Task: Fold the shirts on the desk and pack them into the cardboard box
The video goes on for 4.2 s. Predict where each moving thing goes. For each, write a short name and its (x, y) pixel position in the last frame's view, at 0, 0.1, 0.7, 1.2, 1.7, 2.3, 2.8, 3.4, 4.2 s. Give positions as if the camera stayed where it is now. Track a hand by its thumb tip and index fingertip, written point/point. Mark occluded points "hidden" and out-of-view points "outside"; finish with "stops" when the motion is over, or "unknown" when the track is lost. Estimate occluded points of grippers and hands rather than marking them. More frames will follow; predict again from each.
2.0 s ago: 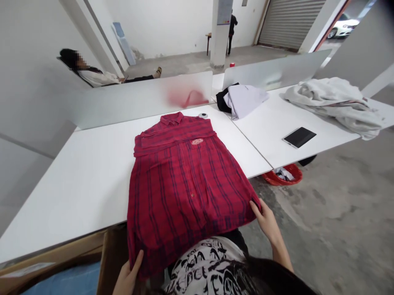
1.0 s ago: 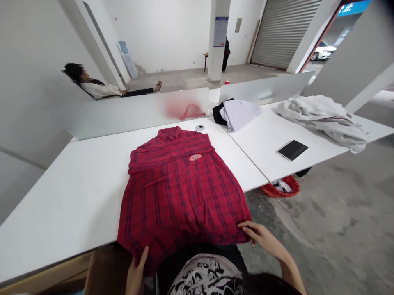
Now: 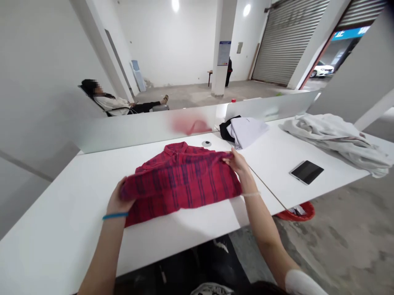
red plaid shirt: (180, 182) (179, 175) (185, 192) stops
right hand: (231, 145)/(222, 151) (217, 142)/(213, 145) (207, 164)/(210, 157) (189, 211)/(186, 197) (209, 183)/(209, 170) (204, 167)/(201, 166) (210, 183)/(206, 182) (263, 211)/(262, 204) (234, 195)/(238, 187)

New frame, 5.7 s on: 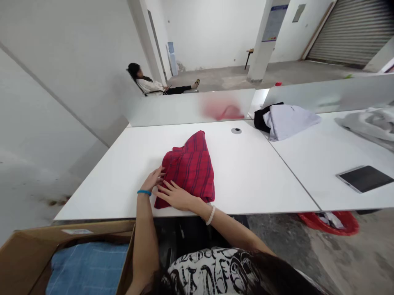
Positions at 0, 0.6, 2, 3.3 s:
left hand: (162, 165)/(166, 169) (167, 156)/(167, 154) (205, 146)/(199, 139) (204, 140)/(201, 134)
right hand: (165, 199)/(154, 192) (158, 205)/(147, 198) (188, 194)/(190, 179) (188, 194)/(189, 179)

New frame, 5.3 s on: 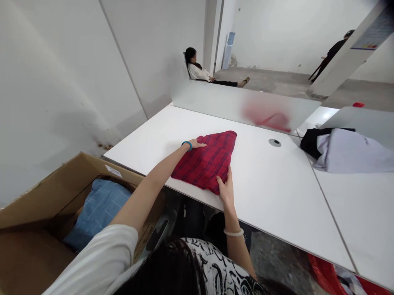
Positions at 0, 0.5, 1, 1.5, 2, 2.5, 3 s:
right hand: (218, 175)/(229, 165) (200, 179)/(194, 168) (197, 184)/(191, 186) (143, 245)/(129, 240) (153, 249)/(159, 243) (219, 184)/(221, 180) (220, 181)/(225, 170)

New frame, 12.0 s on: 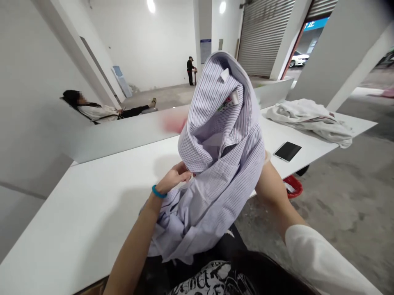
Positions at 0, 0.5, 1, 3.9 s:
lavender striped shirt: (212, 164) (183, 207) (157, 199) (168, 187)

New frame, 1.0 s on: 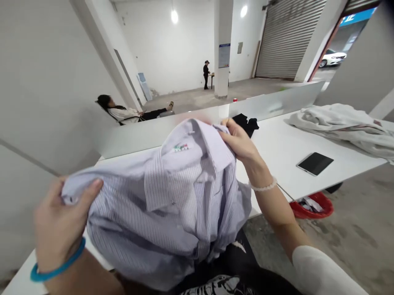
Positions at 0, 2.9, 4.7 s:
lavender striped shirt: (172, 205) (181, 190) (181, 190)
right hand: (212, 129)/(217, 128) (232, 190)/(234, 192) (171, 160)/(173, 157)

